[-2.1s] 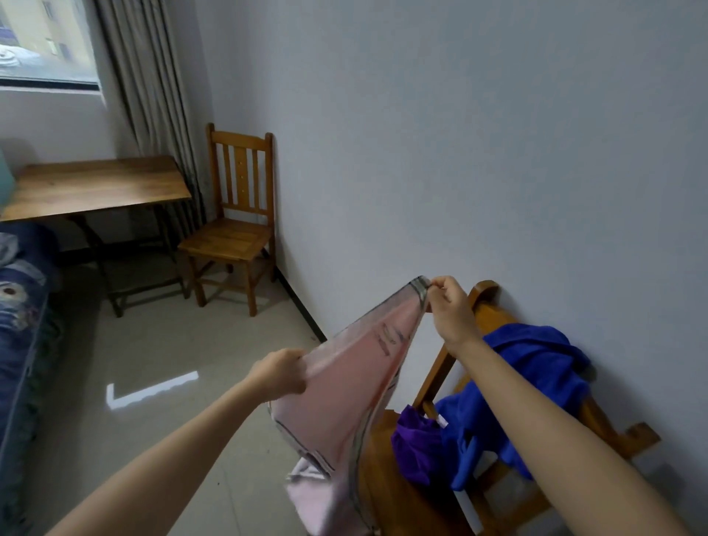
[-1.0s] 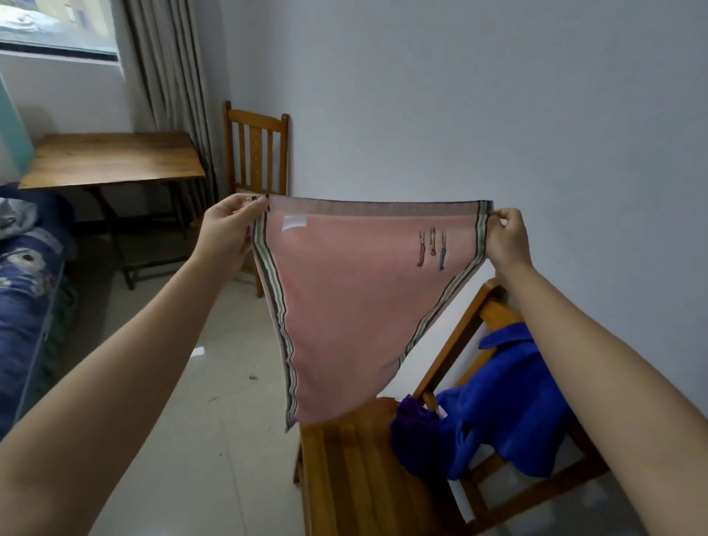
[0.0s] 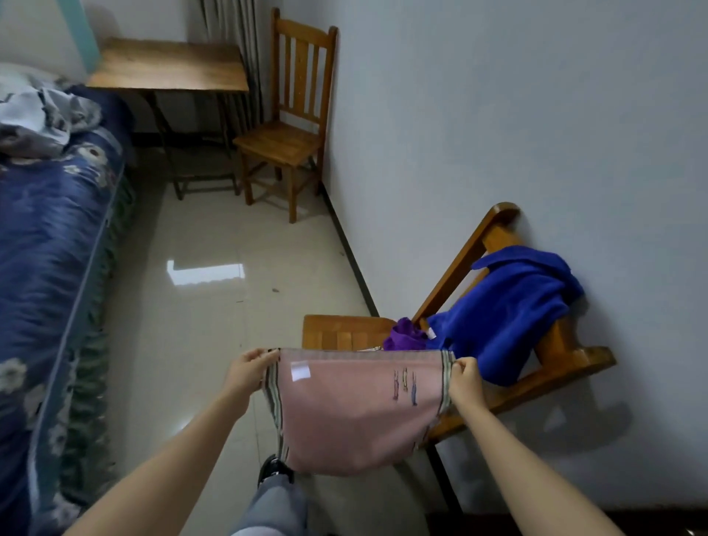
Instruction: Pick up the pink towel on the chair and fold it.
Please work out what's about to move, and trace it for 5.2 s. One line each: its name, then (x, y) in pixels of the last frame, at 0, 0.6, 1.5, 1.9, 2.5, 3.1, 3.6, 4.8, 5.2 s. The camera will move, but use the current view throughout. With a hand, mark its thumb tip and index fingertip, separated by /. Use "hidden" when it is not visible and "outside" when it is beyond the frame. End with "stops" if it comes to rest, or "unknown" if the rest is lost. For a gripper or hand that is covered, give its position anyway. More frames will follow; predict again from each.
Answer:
pink towel with striped edges: (354, 409) (329, 375) (336, 396) (339, 405) (333, 393) (327, 324) (330, 258) (334, 375) (334, 386)
left hand: (279, 354)/(279, 359) (268, 354)/(268, 357) (279, 360)/(281, 363) (299, 368)/(299, 355) (293, 363)/(288, 360) (278, 304)/(276, 304) (268, 240)/(271, 236) (271, 400)/(274, 392) (271, 411)/(275, 402)
right hand: (457, 363)/(453, 364) (410, 352)/(406, 354) (382, 351)/(384, 356) (367, 372)/(360, 352) (385, 362)/(380, 361) (377, 294)/(389, 303) (390, 256)/(389, 255) (398, 395)/(390, 384) (392, 394)/(389, 386)

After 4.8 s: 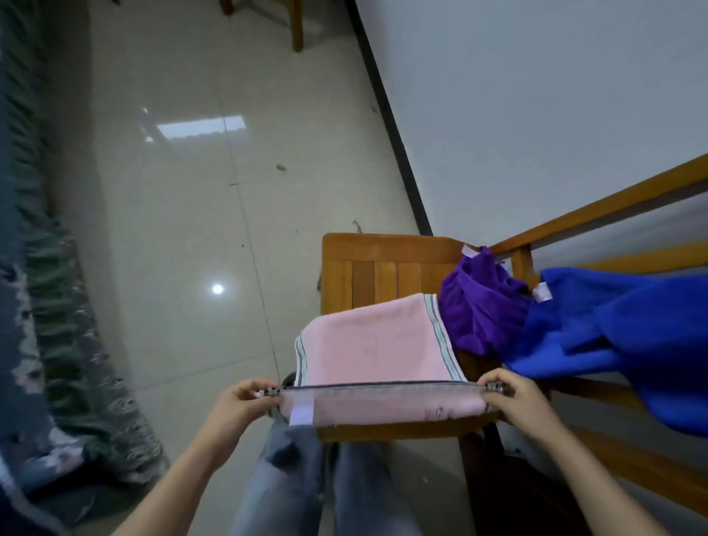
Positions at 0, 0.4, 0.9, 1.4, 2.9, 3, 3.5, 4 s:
pink towel with striped edges: (378, 365) (376, 371) (366, 361) (372, 354) (403, 350) (400, 353) (404, 353) (391, 359)
left hand: (278, 403)/(281, 395) (281, 406)/(285, 397) (270, 359)/(273, 354) (316, 383)/(297, 357) (355, 358)/(354, 347) (354, 346)/(362, 351) (365, 328)/(350, 306) (388, 401)/(387, 357)
right hand: (482, 401)/(475, 396) (467, 390)/(463, 377) (453, 319)/(453, 312) (438, 341)/(450, 325) (397, 393)/(401, 386) (379, 400)/(388, 396) (386, 409)/(393, 402) (419, 406)/(418, 365)

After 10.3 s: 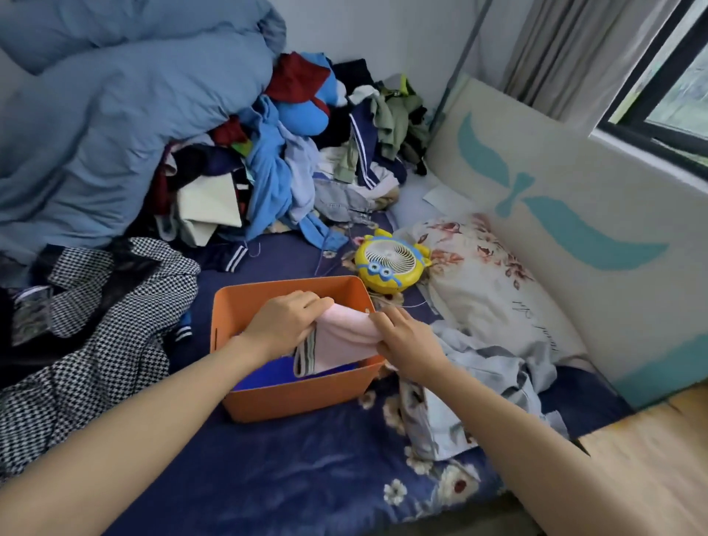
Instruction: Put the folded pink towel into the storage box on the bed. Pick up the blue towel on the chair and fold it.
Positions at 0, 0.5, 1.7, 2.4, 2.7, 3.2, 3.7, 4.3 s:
pink towel with striped edges: (335, 340) (320, 306) (265, 353) (275, 347) (275, 347) (275, 347) hidden hidden
left hand: (307, 319)/(328, 301) (288, 305)/(308, 286) (260, 371)/(256, 358) (265, 335)/(259, 325) (284, 325)/(275, 309) (236, 371)/(223, 335) outside unknown
right hand: (386, 350)/(376, 325) (351, 318)/(346, 295) (285, 353)/(272, 333) (325, 311)/(316, 290) (346, 298)/(336, 274) (346, 288)/(327, 251) outside unknown

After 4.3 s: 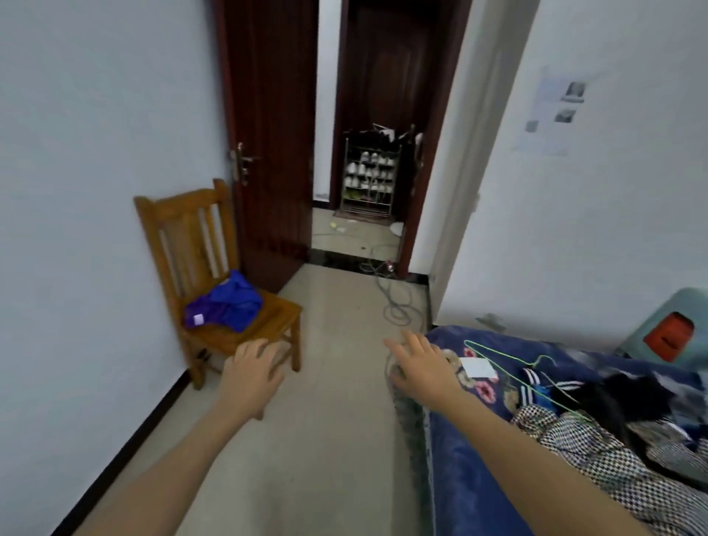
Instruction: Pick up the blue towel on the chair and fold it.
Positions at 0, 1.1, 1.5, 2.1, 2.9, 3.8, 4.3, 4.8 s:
blue towel: (232, 303) (232, 303) (232, 303) (232, 303) (232, 303) (232, 303) (232, 301) (235, 283)
left hand: (280, 375)/(274, 365) (296, 304)/(287, 302) (346, 280)/(337, 273) (299, 267)/(288, 264) (259, 263)/(247, 268) (239, 281)/(231, 290) (219, 293)/(213, 308) (236, 276)/(234, 273)
right hand: (392, 367)/(384, 332) (374, 320)/(369, 296) (400, 270)/(391, 255) (352, 241)/(342, 231) (275, 234)/(261, 233) (244, 260)/(230, 263) (227, 290)/(210, 289) (235, 272)/(231, 274)

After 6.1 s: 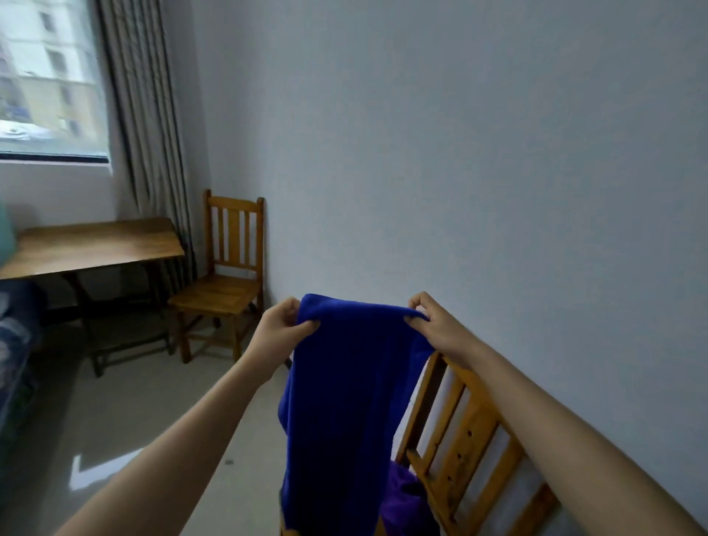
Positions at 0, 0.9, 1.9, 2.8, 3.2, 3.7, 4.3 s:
blue towel: (345, 403) (384, 439) (338, 393) (347, 448) outside outside outside
left hand: (315, 323)/(312, 319) (273, 393)/(277, 391) (231, 275)/(232, 271) (238, 381)/(239, 374) (264, 525)/(266, 520) outside outside
right hand: (403, 312)/(405, 315) (441, 346)/(440, 343) (421, 280)/(424, 280) (433, 358)/(433, 359) (439, 485)/(440, 481) (416, 488)/(419, 489) (370, 485)/(375, 486)

